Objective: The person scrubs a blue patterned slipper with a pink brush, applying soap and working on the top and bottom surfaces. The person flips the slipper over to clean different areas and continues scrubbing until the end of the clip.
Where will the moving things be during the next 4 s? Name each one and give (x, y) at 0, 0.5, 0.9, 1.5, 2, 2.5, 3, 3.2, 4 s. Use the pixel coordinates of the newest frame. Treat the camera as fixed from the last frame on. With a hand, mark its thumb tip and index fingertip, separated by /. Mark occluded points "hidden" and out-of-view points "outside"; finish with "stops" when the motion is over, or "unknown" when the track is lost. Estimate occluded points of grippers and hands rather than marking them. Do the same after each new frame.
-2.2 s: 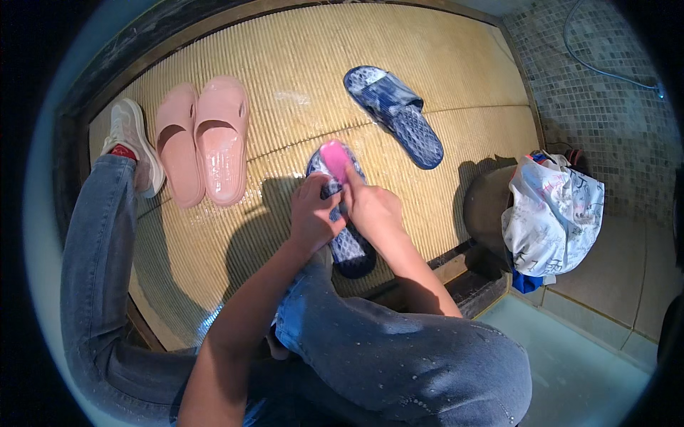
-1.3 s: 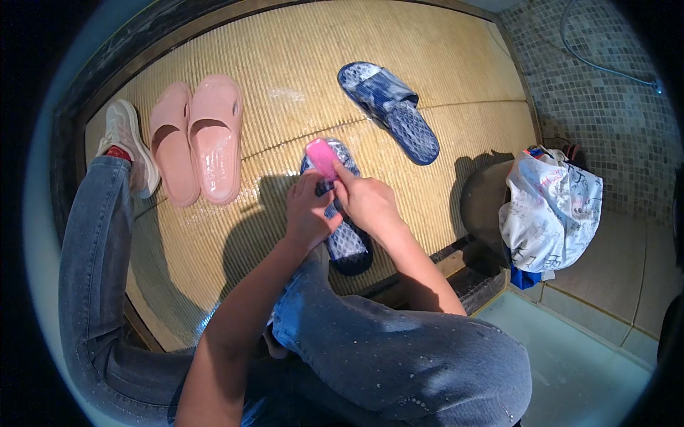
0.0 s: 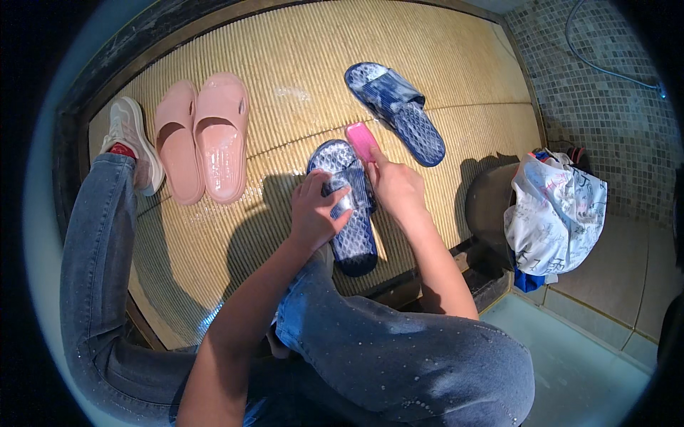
pink scrubbing brush: (366, 147) (361, 157) (356, 153) (357, 153) (349, 155) (336, 164) (346, 160) (337, 173) (343, 158)
right hand: (367, 166)/(369, 151) (372, 175)/(372, 159) (369, 175)/(369, 159) (364, 178)/(368, 159) (358, 180)/(361, 161) (345, 187)/(347, 165) (351, 185)/(355, 164) (348, 193)/(348, 172) (351, 183)/(355, 161)

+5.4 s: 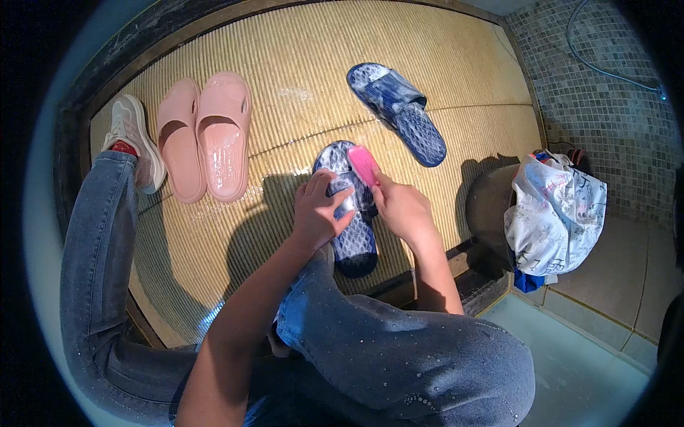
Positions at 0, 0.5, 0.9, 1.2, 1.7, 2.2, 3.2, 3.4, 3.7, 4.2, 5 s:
pink scrubbing brush: (366, 170) (363, 164) (356, 156) (348, 169) (335, 165) (334, 169) (372, 161) (375, 170) (374, 174) (373, 190) (340, 153)
blue patterned slipper: (348, 209) (349, 210) (346, 209) (346, 211) (344, 210) (343, 210) (351, 208) (349, 208) (347, 209) (348, 209) (339, 197)
left hand: (348, 213)/(349, 190) (349, 213)/(350, 189) (347, 213)/(348, 189) (346, 214)/(347, 190) (346, 212)/(345, 188) (346, 213)/(343, 190) (351, 212)/(349, 189) (350, 212)/(348, 189) (348, 213)/(346, 190) (348, 212)/(347, 189) (342, 202)/(330, 176)
right hand: (374, 188)/(375, 173) (372, 185)/(374, 167) (362, 180)/(367, 162) (356, 185)/(357, 168) (346, 185)/(346, 165) (344, 191)/(343, 172) (377, 186)/(380, 169) (387, 191)/(387, 175) (387, 194)/(385, 176) (388, 210)/(384, 188) (352, 181)/(350, 159)

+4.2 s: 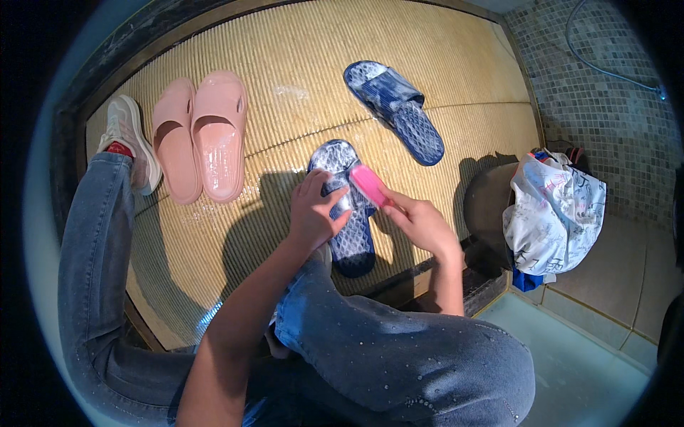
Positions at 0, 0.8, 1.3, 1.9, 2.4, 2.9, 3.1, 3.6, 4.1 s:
pink scrubbing brush: (372, 189) (338, 152) (346, 152) (346, 160) (347, 169) (336, 174) (334, 160) (328, 166) (329, 172)
blue patterned slipper: (346, 208) (337, 196) (339, 196) (339, 200) (339, 199) (334, 201) stops
left hand: (347, 212)/(345, 189) (341, 201)/(329, 175) (339, 201)/(329, 175) (339, 204)/(331, 177) (340, 204)/(331, 178) (338, 205)/(326, 182) (340, 204)/(326, 178) (340, 201)/(320, 174) (336, 198)/(319, 179)
right hand: (387, 209)/(382, 188) (350, 180)/(349, 158) (355, 175)/(356, 158) (356, 183)/(353, 167) (357, 191)/(353, 172) (346, 199)/(342, 180) (343, 187)/(341, 167) (335, 197)/(335, 174) (333, 200)/(334, 176)

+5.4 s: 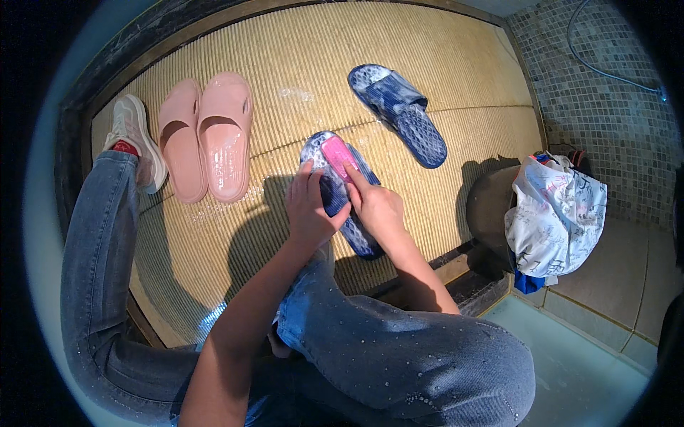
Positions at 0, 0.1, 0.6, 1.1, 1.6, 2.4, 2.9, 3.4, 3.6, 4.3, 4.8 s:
pink scrubbing brush: (342, 162) (340, 162) (339, 164) (351, 187) (343, 185) (384, 206) (331, 185) (330, 179) (374, 198) (363, 203) (367, 217)
blue patterned slipper: (339, 195) (339, 195) (340, 195) (345, 196) (346, 197) (341, 191) (314, 166) (312, 171) stops
left hand: (344, 203)/(321, 172) (343, 202)/(321, 174) (323, 192)/(317, 188) (344, 206)/(321, 163) (342, 206)/(319, 161) (335, 199)/(309, 166) (310, 191)/(289, 153) (311, 192)/(289, 154) stops
right hand: (350, 187)/(349, 164) (349, 189)/(347, 166) (345, 191)/(346, 166) (365, 210)/(359, 190) (355, 208)/(350, 190) (408, 227)/(396, 211) (343, 208)/(337, 189) (342, 198)/(336, 182) (389, 216)/(377, 195) (380, 224)/(368, 204) (385, 232)/(373, 215)

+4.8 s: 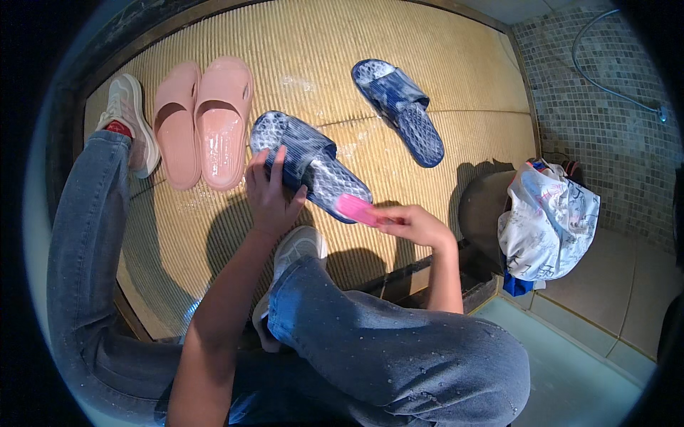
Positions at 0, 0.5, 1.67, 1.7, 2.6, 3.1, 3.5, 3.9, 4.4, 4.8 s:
pink scrubbing brush: (361, 212) (362, 214) (331, 161) (331, 159) (387, 180) (391, 187) (362, 190) (376, 167) (373, 161) (380, 165)
blue patterned slipper: (310, 165) (311, 167) (309, 162) (308, 162) (311, 131) (306, 187) (312, 196) (310, 196) (306, 189) (304, 185)
left hand: (307, 186)/(283, 147) (306, 187)/(284, 147) (314, 190)/(290, 149) (315, 190)/(291, 149) (290, 107)/(309, 96) (309, 207)/(310, 146) (317, 227)/(321, 161) (319, 228)/(316, 162) (317, 211)/(303, 155) (315, 211)/(302, 154)
right hand: (379, 228)/(368, 210) (380, 232)/(368, 212) (342, 179)/(333, 160) (341, 173)/(331, 156) (396, 207)/(395, 185) (421, 200)/(415, 198) (369, 186)/(379, 195) (401, 161)/(410, 172) (400, 159)/(407, 173) (408, 162)/(410, 172)

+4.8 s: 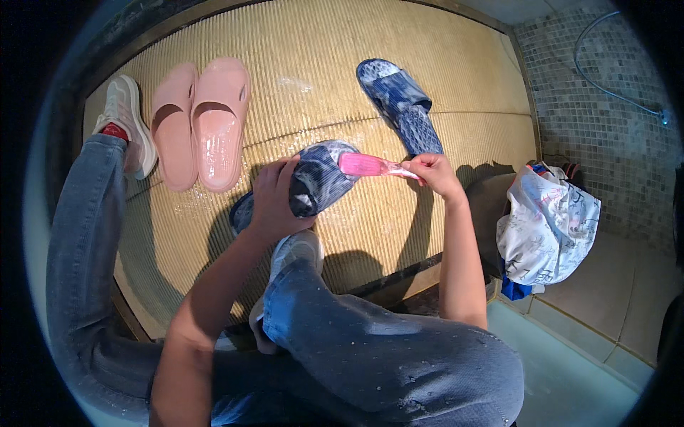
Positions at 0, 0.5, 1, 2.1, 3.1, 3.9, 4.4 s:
pink scrubbing brush: (376, 167) (383, 178) (385, 182) (380, 168) (350, 194) (403, 185) (396, 183)
blue patterned slipper: (299, 187) (296, 184) (299, 185) (303, 184) (275, 113) (270, 116) (270, 116)
blue patterned slipper: (402, 109) (402, 109) (402, 109) (402, 109) (402, 109) (402, 109) (363, 132)
left hand: (310, 213)/(297, 156) (297, 213)/(279, 155) (297, 213)/(285, 154) (300, 212)/(291, 154) (292, 127)/(255, 91) (326, 166)/(346, 140) (353, 137)/(361, 109)
right hand: (404, 164)/(406, 174) (407, 173)/(418, 184) (409, 177)/(420, 188) (403, 168)/(413, 180) (380, 198)/(377, 206) (425, 196)/(422, 211) (421, 196)/(423, 212)

